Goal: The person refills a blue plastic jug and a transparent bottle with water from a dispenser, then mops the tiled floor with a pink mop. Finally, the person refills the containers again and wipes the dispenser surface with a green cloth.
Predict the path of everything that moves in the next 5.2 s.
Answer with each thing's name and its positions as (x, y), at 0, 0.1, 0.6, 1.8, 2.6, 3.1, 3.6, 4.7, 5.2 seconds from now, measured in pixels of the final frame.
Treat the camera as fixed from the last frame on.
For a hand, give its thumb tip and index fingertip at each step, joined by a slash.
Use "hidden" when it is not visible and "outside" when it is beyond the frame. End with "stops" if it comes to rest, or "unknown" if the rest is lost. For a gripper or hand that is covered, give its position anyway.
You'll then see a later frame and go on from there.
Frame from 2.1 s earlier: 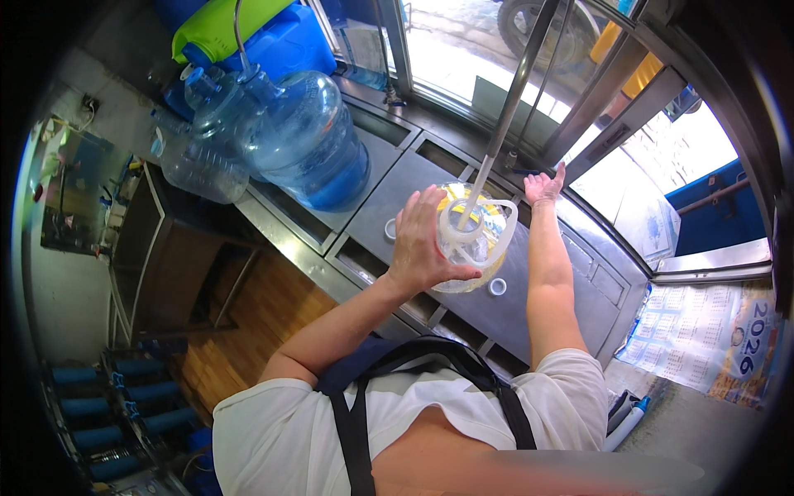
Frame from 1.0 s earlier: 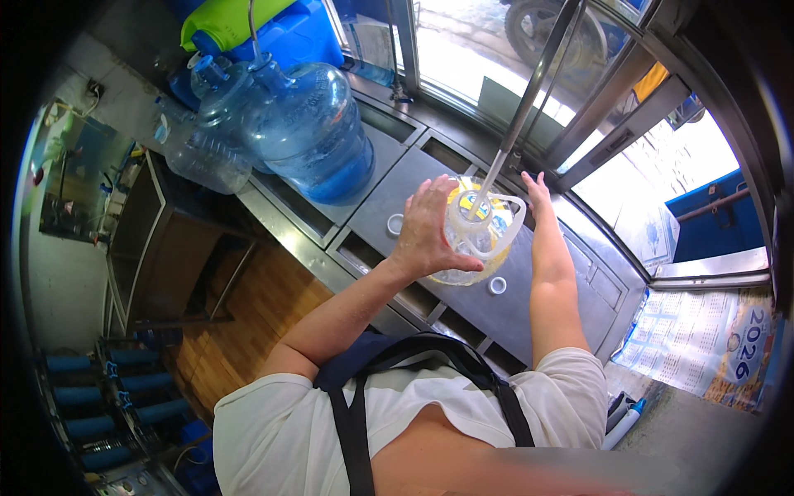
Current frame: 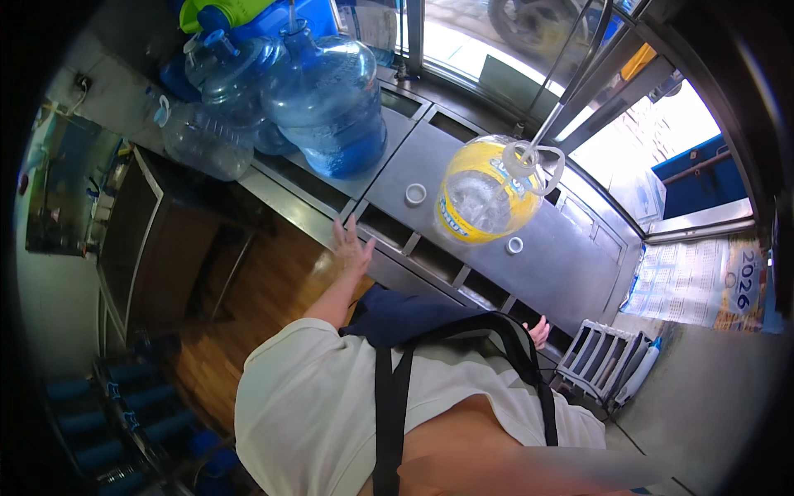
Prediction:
left hand: (386, 226)/(354, 203) (355, 260)/(341, 238) (345, 244)/(332, 231) (301, 96)/(288, 81) (301, 93)/(290, 79) (311, 116)/(280, 100) (299, 276)/(295, 278) (276, 263)/(273, 262) (196, 169)/(213, 171)
right hand: (529, 322)/(550, 315) (519, 329)/(540, 321) (499, 312)/(506, 308) (426, 255)/(427, 242) (422, 251)/(420, 242) (416, 247)/(413, 237) (389, 245)/(388, 239) (320, 317)/(329, 306) (265, 257)/(274, 249)

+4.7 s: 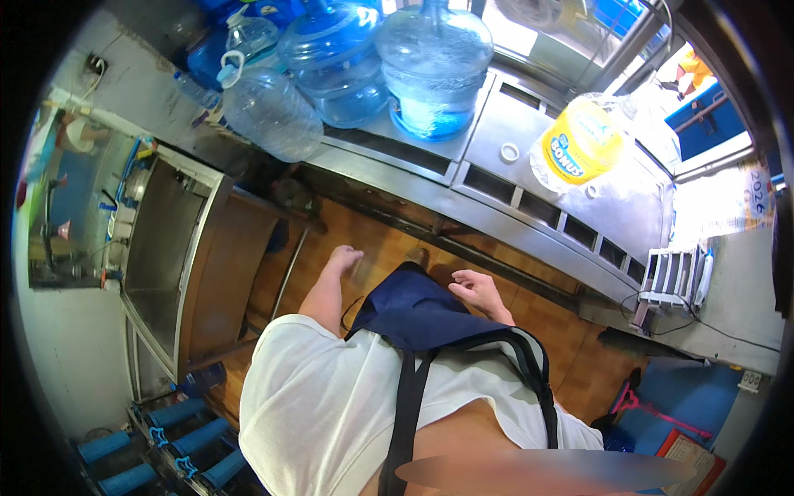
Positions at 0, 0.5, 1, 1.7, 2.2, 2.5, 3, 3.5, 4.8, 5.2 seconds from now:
dark green cloth: hidden hidden (258, 133) (209, 143) (453, 253) (507, 292) (615, 247) (638, 227) (588, 132) (636, 114)
left hand: (361, 251)/(355, 251) (250, 158)/(266, 162) (268, 131)/(273, 132) (204, 132)/(195, 141) (461, 256)/(448, 248) (524, 285)/(522, 269) (573, 225)/(579, 219) (564, 116)/(561, 106) (546, 122)/(529, 109) (544, 121)/(528, 109)
right hand: (453, 286)/(456, 274) (380, 232)/(383, 224) (340, 206)/(345, 202) (341, 220)/(344, 214) (492, 233)/(446, 229) (537, 276)/(505, 270) (616, 254)/(617, 241) (617, 217)/(632, 220) (592, 124)/(587, 120) (632, 103)/(632, 100)

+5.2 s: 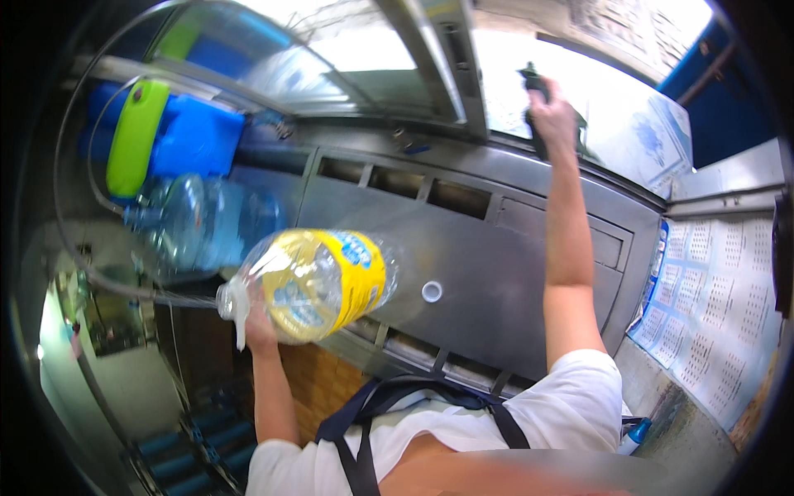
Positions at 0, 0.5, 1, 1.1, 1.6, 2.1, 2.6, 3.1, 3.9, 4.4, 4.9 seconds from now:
dark green cloth: (546, 114) (632, 134) (462, 60) (481, 72) (660, 143) (538, 133) (596, 268) (524, 334) (497, 186) (582, 297) (448, 372)
left hand: (237, 298)/(241, 273) (225, 304)/(233, 280) (220, 312)/(231, 285) (222, 310)/(232, 283) (223, 307)/(233, 281) (230, 296)/(240, 270) (248, 275)/(255, 255) (256, 294)/(265, 280) (432, 305)/(447, 290) (432, 298)/(440, 279) (328, 371)/(331, 364)
right hand: (527, 96)/(538, 84) (626, 141)/(638, 132) (462, 83)/(454, 75) (500, 77)/(496, 67) (627, 119)/(638, 125) (582, 167)/(573, 158) (559, 292)/(566, 287) (558, 319)/(582, 308) (457, 195)/(463, 171) (572, 293)/(588, 277) (460, 388)/(453, 376)

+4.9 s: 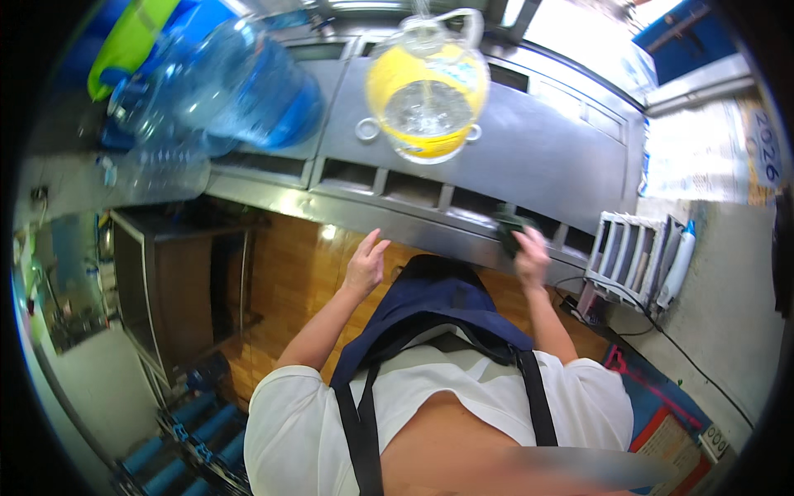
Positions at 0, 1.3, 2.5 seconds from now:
dark green cloth: (514, 232) (241, 177) (121, 306)
left hand: (380, 256)/(388, 242) (232, 270)/(224, 259) (115, 304)/(113, 309)
right hand: (526, 249)/(518, 235) (246, 204)/(234, 193) (124, 316)/(123, 318)

